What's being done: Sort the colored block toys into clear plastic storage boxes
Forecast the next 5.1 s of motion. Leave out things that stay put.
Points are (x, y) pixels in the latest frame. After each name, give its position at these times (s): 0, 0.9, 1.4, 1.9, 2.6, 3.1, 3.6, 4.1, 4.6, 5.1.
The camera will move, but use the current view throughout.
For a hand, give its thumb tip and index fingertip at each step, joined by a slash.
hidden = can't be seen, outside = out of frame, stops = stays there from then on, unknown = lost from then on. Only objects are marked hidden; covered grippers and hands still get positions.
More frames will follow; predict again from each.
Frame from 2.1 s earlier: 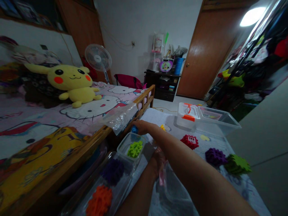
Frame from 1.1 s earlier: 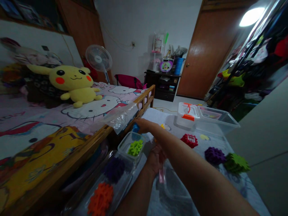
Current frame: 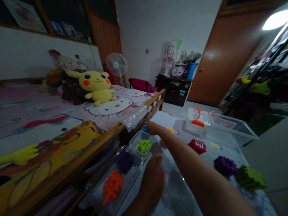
blue block stack: (144, 130) (146, 129) hidden hidden hidden hidden (153, 121) (193, 185) (193, 189) (190, 188)
clear plastic box with pink latches: (180, 188) (180, 188) (180, 188) (180, 188) (189, 183) (188, 184) (188, 183) (191, 189) (190, 188) (187, 187)
left hand: (162, 168)/(163, 157) (158, 173)/(161, 162) (154, 128)/(155, 122) (157, 126)/(157, 120) (146, 135)/(150, 130) (146, 136)/(150, 131) (150, 127)/(154, 121) (187, 196)/(190, 184) (193, 198)/(192, 185) (186, 192)/(186, 182)
right hand: (146, 134)/(143, 126) (147, 135)/(143, 127) (155, 121)/(153, 113) (202, 193)/(203, 166) (194, 201)/(202, 171) (193, 198)/(202, 171) (194, 197)/(202, 170) (193, 199)/(202, 171) (194, 200)/(202, 171) (193, 199)/(199, 171)

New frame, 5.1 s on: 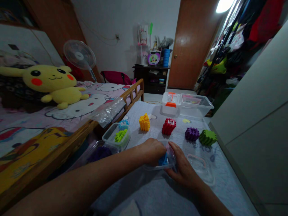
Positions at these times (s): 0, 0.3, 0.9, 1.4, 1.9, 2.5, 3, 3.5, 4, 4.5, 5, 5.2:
left hand: (160, 164)/(161, 156) (159, 164)/(161, 156) (155, 161)/(166, 153) (162, 157)/(165, 153) (161, 155)/(162, 155) (157, 154)/(163, 150) (157, 161)/(161, 150) (154, 158)/(162, 152) (156, 154)/(162, 151) (153, 151)/(160, 153) (155, 150)/(161, 151) (155, 150)/(161, 151)

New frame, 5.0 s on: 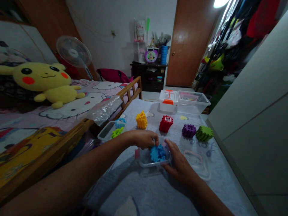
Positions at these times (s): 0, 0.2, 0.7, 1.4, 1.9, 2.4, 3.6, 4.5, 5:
left hand: (151, 147)/(157, 148) (151, 147)/(157, 148) (150, 150)/(159, 149) (154, 148)/(158, 150) (160, 142)/(162, 143) (153, 154)/(155, 150) (155, 154)/(157, 147) (153, 154)/(155, 150) (153, 154)/(154, 152)

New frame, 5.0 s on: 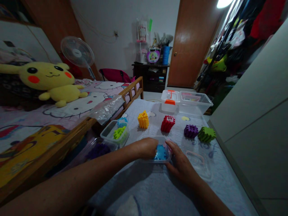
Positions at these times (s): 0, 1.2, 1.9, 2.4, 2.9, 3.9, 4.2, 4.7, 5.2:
light blue block stack: (122, 123) (122, 123) (122, 123) (125, 119) hidden hidden (130, 110) (153, 151) (153, 150)
left hand: (155, 153)/(155, 152) (156, 154)/(157, 154) (126, 115)/(128, 112) (123, 127)/(125, 122) unknown

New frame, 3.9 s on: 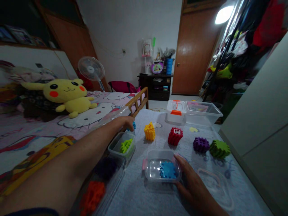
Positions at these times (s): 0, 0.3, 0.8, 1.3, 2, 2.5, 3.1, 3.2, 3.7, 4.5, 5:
light blue block stack: hidden (138, 123) (162, 170) (162, 167) (162, 170) (164, 173) (165, 174) (165, 174) (164, 174) (162, 174) (161, 174)

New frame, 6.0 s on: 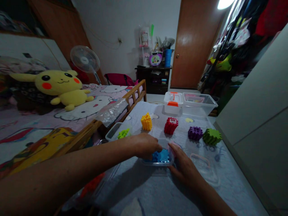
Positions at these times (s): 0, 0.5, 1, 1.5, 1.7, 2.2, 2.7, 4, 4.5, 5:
left hand: (151, 158)/(159, 153) (152, 155)/(157, 155) (151, 156)/(156, 156) (151, 156)/(156, 156) (150, 156)/(155, 156) (151, 157)/(156, 156) (150, 160)/(153, 159) (153, 160)/(159, 152) (152, 157)/(159, 150) (151, 157)/(151, 154)
right hand: (171, 164)/(168, 144) (171, 163)/(168, 144) (171, 164)/(168, 144) (171, 163)/(168, 144) (170, 163)/(168, 144) (170, 163)/(168, 144) (171, 164)/(168, 144) (170, 165)/(167, 146) (166, 156)/(161, 150) (159, 153)/(159, 153)

